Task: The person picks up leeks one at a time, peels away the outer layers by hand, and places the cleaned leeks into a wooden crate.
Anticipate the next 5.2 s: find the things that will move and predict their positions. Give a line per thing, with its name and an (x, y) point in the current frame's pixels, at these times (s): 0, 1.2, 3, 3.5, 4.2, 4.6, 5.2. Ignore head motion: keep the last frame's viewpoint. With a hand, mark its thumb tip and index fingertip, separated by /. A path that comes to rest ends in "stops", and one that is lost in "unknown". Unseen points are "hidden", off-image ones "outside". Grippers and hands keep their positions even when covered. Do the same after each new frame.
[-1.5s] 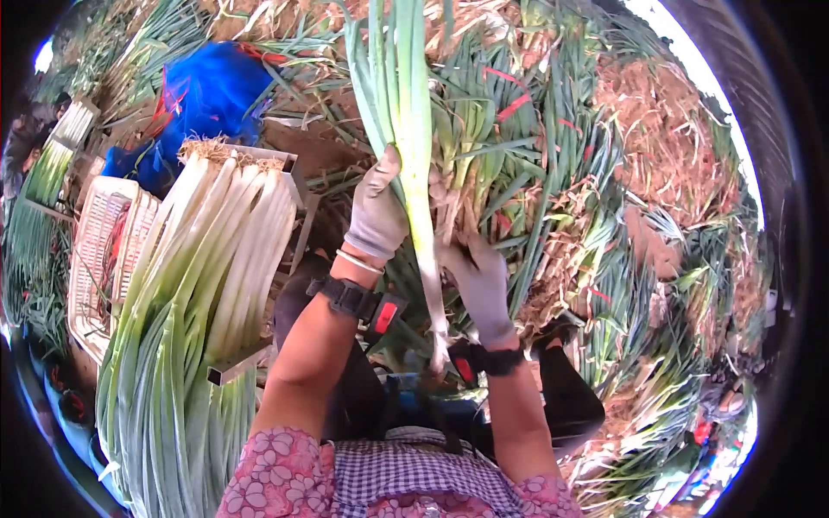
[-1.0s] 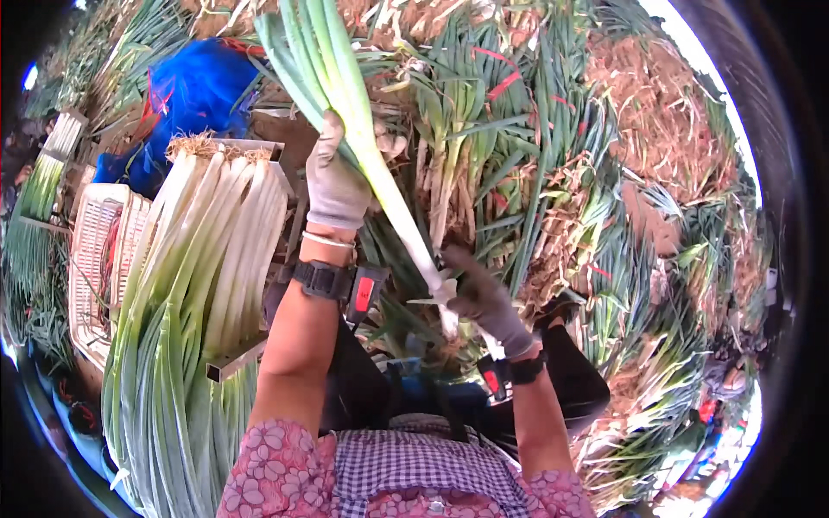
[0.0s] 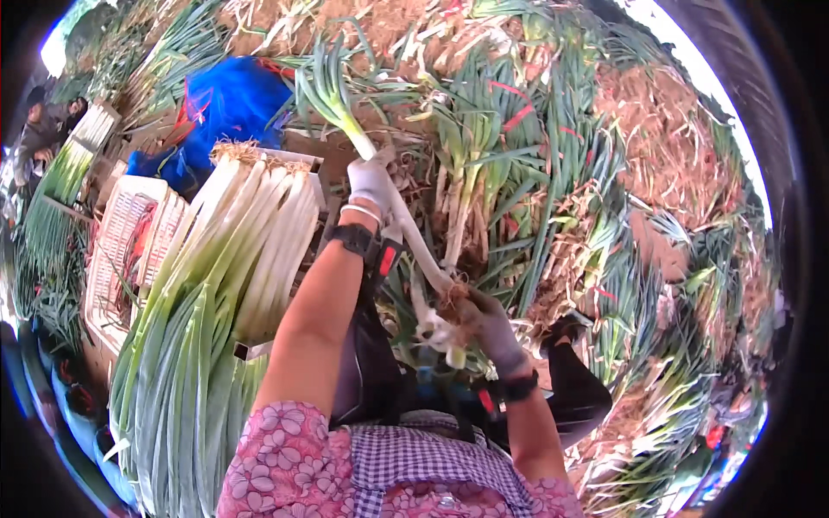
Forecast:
long white-stemmed leek: (385, 188) (401, 193) (432, 234) (451, 236) (589, 282) (300, 64) (242, 311)
peeled leek skin: (440, 330) (479, 312) (518, 302) hidden hidden hidden hidden
left hand: (391, 151)/(392, 156) (396, 156)/(397, 163) (423, 200)/(430, 210) (455, 226)/(457, 227) (550, 298)/(557, 246) (128, 266)/outside (237, 390)/(207, 352)
right hand: (462, 305)/(455, 291) (495, 319)/(497, 300) (531, 297)/(521, 285) (611, 325)/(608, 323) (697, 289)/(670, 257) (674, 104)/(634, 58) (309, 224)/(288, 204)

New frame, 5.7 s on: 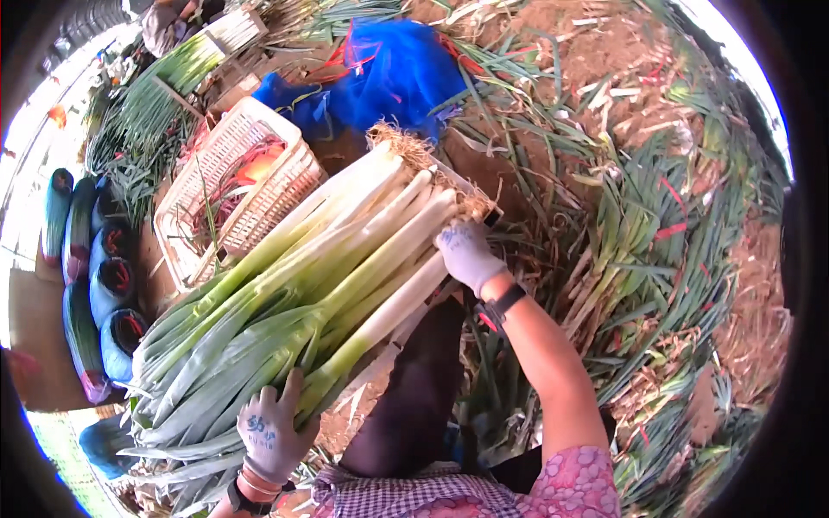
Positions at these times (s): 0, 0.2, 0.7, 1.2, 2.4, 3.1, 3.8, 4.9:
long white-stemmed leek: (352, 350) (352, 349) (361, 347) (378, 350) (353, 342) (337, 340) (344, 326) (330, 343)
left hand: (309, 418)/(292, 371) (311, 419)/(293, 372) (334, 341)/(332, 306) (347, 356)/(352, 332) (329, 388)/(335, 342) (310, 386)/(319, 335) (307, 377)/(320, 335) (291, 402)/(290, 360)
right hand: (446, 246)/(444, 245) (442, 244)/(438, 242) (450, 245)/(438, 240) (442, 258)/(427, 244) (439, 248)/(430, 238) (436, 253)/(428, 240) (391, 299)/(374, 286) (361, 326)/(345, 313)

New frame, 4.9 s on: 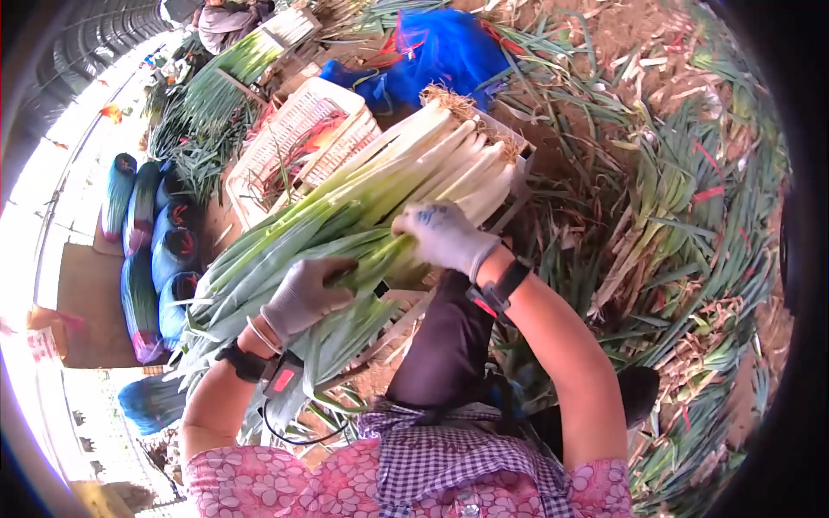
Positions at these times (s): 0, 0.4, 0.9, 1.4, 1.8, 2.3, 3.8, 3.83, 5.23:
long white-stemmed leek: (389, 249) (379, 261) (381, 254) (374, 264) (370, 256) (391, 256) (392, 251) (391, 250) (375, 259)
left hand: (347, 294)/(351, 261) (382, 353)/(393, 336) (348, 326)/(343, 307) (373, 371)/(380, 358) (349, 304)/(366, 279) (356, 308)/(375, 283) (358, 316)/(367, 296) (359, 316)/(368, 295) (386, 322)/(376, 267)
right hand: (417, 240)/(403, 229) (411, 247)/(399, 234) (416, 246)/(404, 225) (407, 248)/(397, 238) (400, 241)/(395, 231) (419, 227)/(413, 227) (497, 177)/(484, 164) (497, 178)/(483, 161) (429, 252)/(409, 231)

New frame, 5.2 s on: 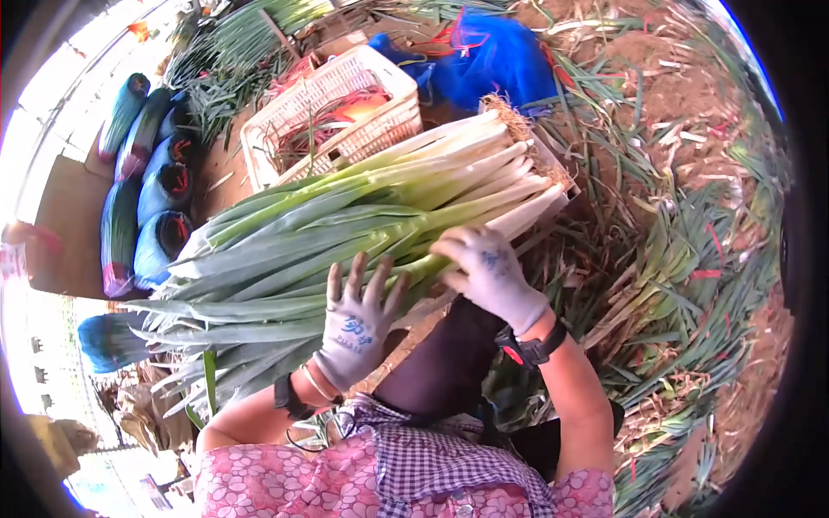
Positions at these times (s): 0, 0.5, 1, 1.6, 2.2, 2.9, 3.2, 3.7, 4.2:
long white-stemmed leek: (417, 269) (400, 268) (383, 275) (397, 266) (390, 264) (435, 260) stops
left hand: (398, 328)/(404, 271) (382, 293)/(393, 267) (320, 322)/(319, 280) (242, 356)/(237, 328) (280, 373)/(279, 359) (409, 239)/(401, 221) (429, 238)/(419, 229) (437, 235)/(431, 227) (626, 321)/(631, 311)
right hand: (458, 268)/(446, 242) (430, 261)/(422, 246) (431, 264)/(429, 249) (420, 262)/(416, 247) (409, 261)/(407, 246) (532, 321)/(533, 311) (513, 269)/(513, 258) (514, 282)/(513, 275) (568, 378)/(566, 374)

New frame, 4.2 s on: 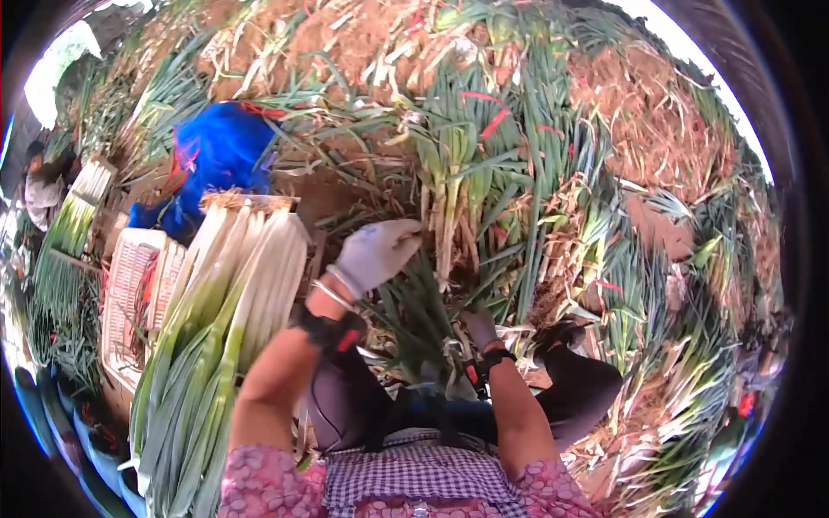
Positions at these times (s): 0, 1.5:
left hand: (408, 242)/(409, 229) (412, 206)/(420, 201)
right hand: (458, 309)/(456, 308) (445, 266)/(447, 246)

